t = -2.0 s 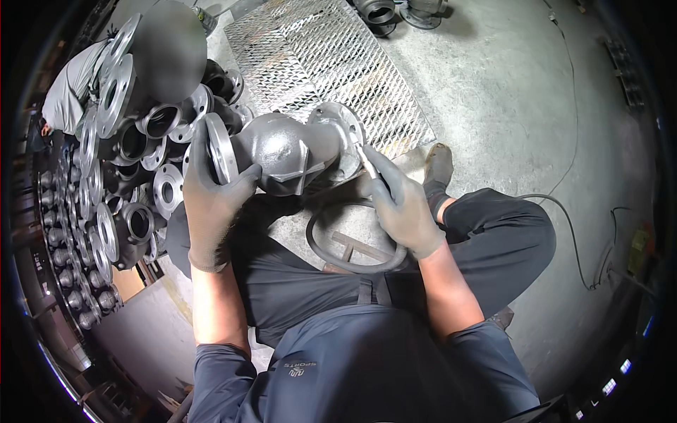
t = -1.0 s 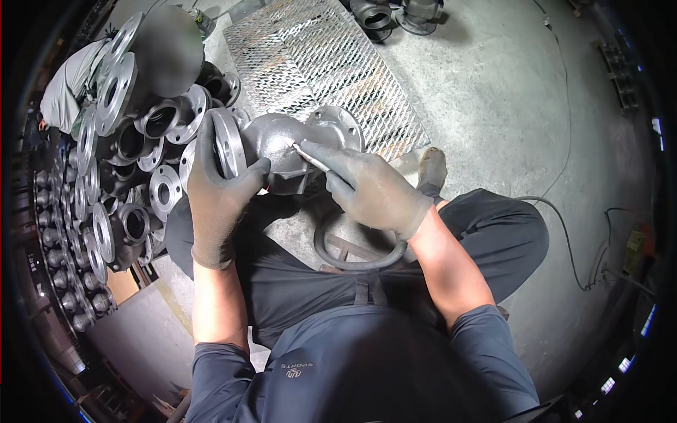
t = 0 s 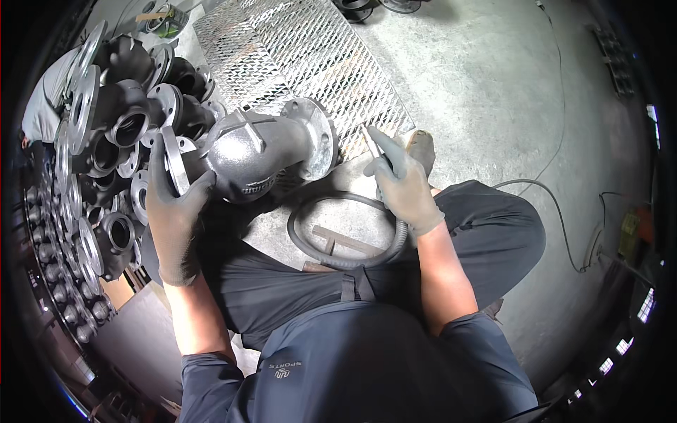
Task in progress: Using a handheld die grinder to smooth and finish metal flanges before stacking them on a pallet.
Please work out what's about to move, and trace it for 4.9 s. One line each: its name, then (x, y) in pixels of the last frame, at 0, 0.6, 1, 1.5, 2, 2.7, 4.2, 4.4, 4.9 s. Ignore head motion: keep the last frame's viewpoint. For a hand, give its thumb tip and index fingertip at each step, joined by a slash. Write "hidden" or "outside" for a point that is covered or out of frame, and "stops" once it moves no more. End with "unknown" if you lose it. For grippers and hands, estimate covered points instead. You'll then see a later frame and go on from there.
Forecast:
flanged metal valve body: (252, 153) (251, 144) (266, 147) (278, 155) (226, 121) (91, 271) hidden hidden hidden
die grinder with pink tip and hose: (374, 149) (364, 150) (380, 126) (359, 93) (279, 52) (47, 230) (454, 119) (496, 120) (467, 102)
left hand: (206, 179)/(164, 134) (225, 166)/(171, 124) (269, 217)/(248, 137) (323, 181)/(325, 121) (268, 156)/(249, 62) (114, 271)/(59, 239) (126, 197)/(101, 179) outside unknown
right hand: (380, 165)/(372, 130) (371, 165)/(362, 133) (376, 145)/(382, 110) (336, 111)/(337, 103) (259, 77)/(265, 85) (65, 258)/(68, 233) (443, 138)/(429, 116) (494, 135)/(468, 108) (469, 108)/(442, 93)

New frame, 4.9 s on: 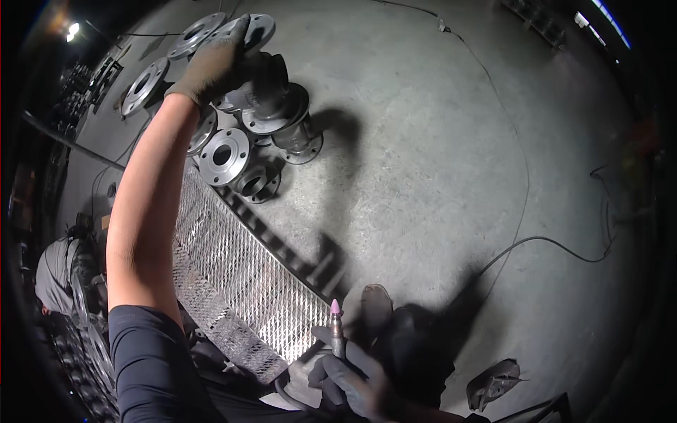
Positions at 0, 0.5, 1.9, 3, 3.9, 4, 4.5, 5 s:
flanged metal valve body: (260, 72) (249, 118) (248, 366) (234, 379) (235, 380) (234, 379) (235, 378) (225, 374)
die grinder with pink tip and hose: (338, 341) (320, 341) (259, 358) (237, 412) (233, 413) (238, 411) (294, 370) (302, 373)
left hand: (250, 59)/(244, 22) (233, 111)/(246, 62) (279, 396)/(220, 355) (238, 422)/(187, 395) (237, 420)/(181, 397) (236, 420)/(179, 397) outside/(184, 394) (211, 408)/(167, 376)
right hand: (328, 363)/(317, 336) (316, 370)/(301, 341) (248, 375)/(247, 359) (253, 422)/(230, 402) (252, 422)/(225, 403) (257, 421)/(231, 401) (311, 385)/(290, 358) (318, 387)/(298, 361)

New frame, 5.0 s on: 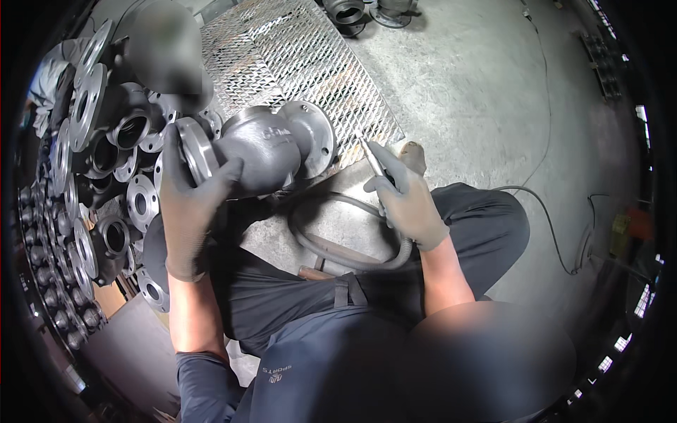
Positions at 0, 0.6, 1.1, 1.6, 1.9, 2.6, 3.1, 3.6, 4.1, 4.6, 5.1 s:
flanged metal valve body: (257, 151) (257, 157) (254, 138) (246, 148) (244, 155) (246, 158) (246, 157) (247, 156) stops
die grinder with pink tip and hose: (372, 161) (356, 167) (356, 166) (350, 170) (321, 158) (304, 151) (305, 150) (286, 174) (295, 168) (354, 159) (351, 147)
left hand: (237, 169)/(177, 128) (256, 214)/(186, 147) (231, 183)/(180, 109) (221, 213)/(172, 149) (227, 219)/(176, 156) (219, 216)/(176, 144) (221, 213)/(181, 143) (225, 209)/(179, 139) (230, 203)/(175, 129) (214, 171)/(172, 148) (214, 152)/(179, 137)
right hand: (384, 184)/(373, 145) (365, 185)/(355, 147) (363, 182)/(356, 150) (358, 187)/(349, 153) (337, 183)/(324, 148) (324, 167)/(301, 135) (317, 166)/(307, 143) (304, 186)/(289, 160) (310, 183)/(298, 159) (357, 175)/(355, 143) (353, 165)/(352, 134)

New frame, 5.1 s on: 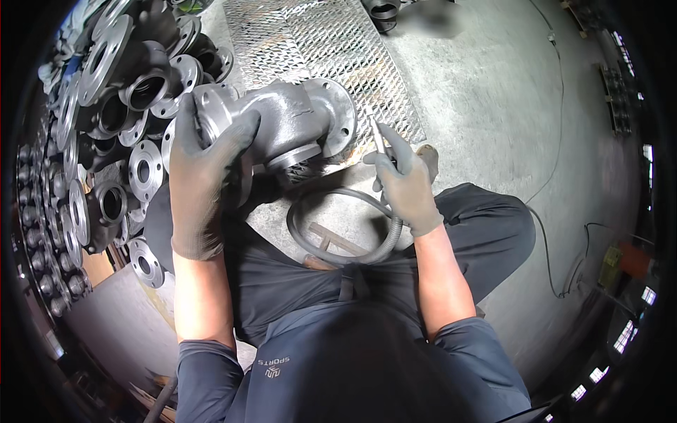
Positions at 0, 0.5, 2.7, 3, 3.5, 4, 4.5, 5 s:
flanged metal valve body: (275, 127) (255, 125) (308, 154) (311, 146) (333, 147) (358, 147) (309, 142) (314, 150)
die grinder with pink tip and hose: (379, 140) (333, 99) (379, 130) (385, 117) (425, 99) (445, 131) (399, 151) (404, 155)
left hand: (246, 120)/(202, 101) (204, 105)/(218, 93) (282, 100)/(276, 112) (266, 98)/(267, 113) (282, 153)/(261, 144) (310, 169)/(299, 146) (290, 174)/(232, 111) (283, 197)/(234, 125)
right hand: (379, 158)/(381, 127) (304, 131)/(315, 110) (389, 138)/(394, 129) (379, 138)/(381, 125) (395, 116)/(403, 101) (421, 151)/(425, 138) (373, 160)/(378, 151) (412, 168)/(410, 135)

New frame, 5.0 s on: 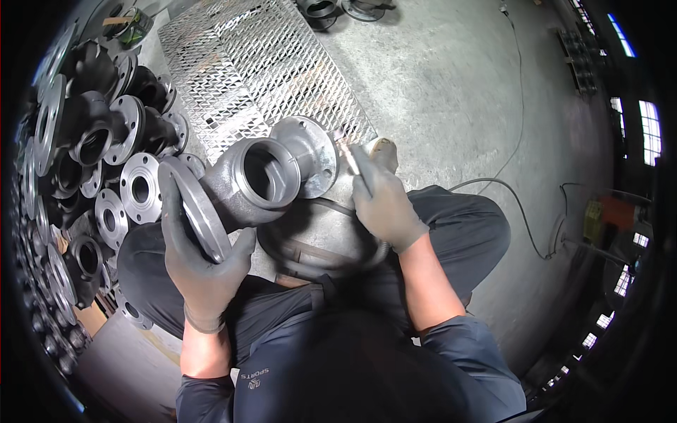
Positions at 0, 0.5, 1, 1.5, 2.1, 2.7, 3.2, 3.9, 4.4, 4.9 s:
flanged metal valve body: (254, 183) (250, 183) (259, 182) (266, 186) (269, 189) (269, 181) (259, 149) (252, 154) (242, 158) (243, 173)
die grinder with pink tip and hose: (352, 164) (325, 160) (341, 173) (281, 214) (275, 207) (304, 217) (348, 170) (314, 153) (326, 158) (322, 172)
left hand: (234, 235)/(171, 176) (241, 235)/(176, 173) (271, 247)/(199, 173) (288, 243)/(195, 172) (289, 239)/(198, 172) (296, 238)/(199, 166) (239, 212)/(198, 136) (226, 218)/(192, 144) (218, 222)/(185, 157) (230, 211)/(170, 143)
right hand: (362, 176)/(355, 141) (335, 178)/(325, 158) (352, 195)/(338, 156) (298, 238)/(280, 188) (283, 251)/(276, 185) (315, 245)/(306, 193) (355, 185)/(350, 152) (317, 171)/(316, 139) (329, 178)/(325, 144) (329, 186)/(321, 154)

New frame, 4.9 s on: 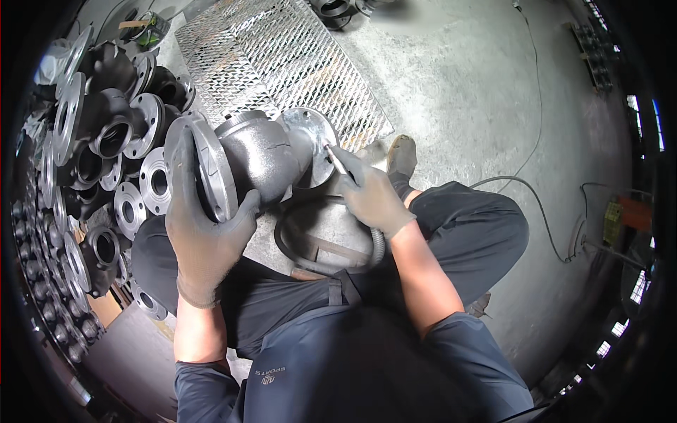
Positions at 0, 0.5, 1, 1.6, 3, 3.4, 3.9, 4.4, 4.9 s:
flanged metal valve body: (257, 161) (249, 168) (242, 174) (245, 173) (242, 168) (239, 158) stops
die grinder with pink tip and hose: (338, 165) (321, 136) (304, 133) (308, 138) (368, 161) (356, 166) (330, 166) (338, 176) (341, 174)
left hand: (244, 198)/(187, 131) (248, 224)/(188, 161) (253, 228)/(189, 170) (253, 228)/(193, 166) (213, 177)/(153, 131) (213, 198)/(167, 132) (218, 199)/(170, 140) (220, 199)/(175, 139) (220, 202)/(177, 136)
right hand: (345, 179)/(337, 147) (325, 144)/(313, 124) (300, 136)/(300, 118) (312, 142)/(301, 123) (371, 172)/(368, 142) (362, 178)/(354, 146) (332, 175)/(320, 152) (339, 176)/(325, 155) (343, 181)/(326, 162)

